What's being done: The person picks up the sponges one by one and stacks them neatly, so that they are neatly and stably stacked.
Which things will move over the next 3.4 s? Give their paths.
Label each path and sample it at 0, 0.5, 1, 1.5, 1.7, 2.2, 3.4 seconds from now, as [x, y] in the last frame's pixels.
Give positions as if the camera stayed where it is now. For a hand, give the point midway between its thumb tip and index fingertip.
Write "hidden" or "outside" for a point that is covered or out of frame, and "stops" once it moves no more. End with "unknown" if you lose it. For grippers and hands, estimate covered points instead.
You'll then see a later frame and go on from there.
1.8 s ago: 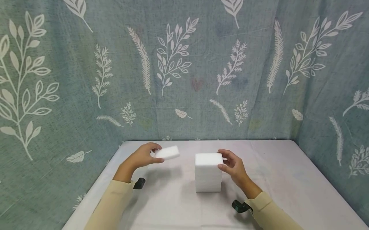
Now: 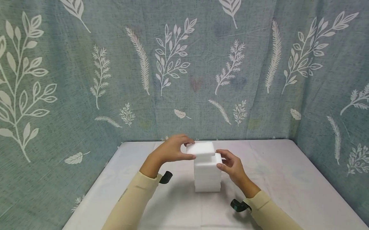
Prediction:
white rectangular sponge: [201, 149] [207, 153] [208, 154] stops
left hand: [188, 150] [194, 154] [196, 155] stops

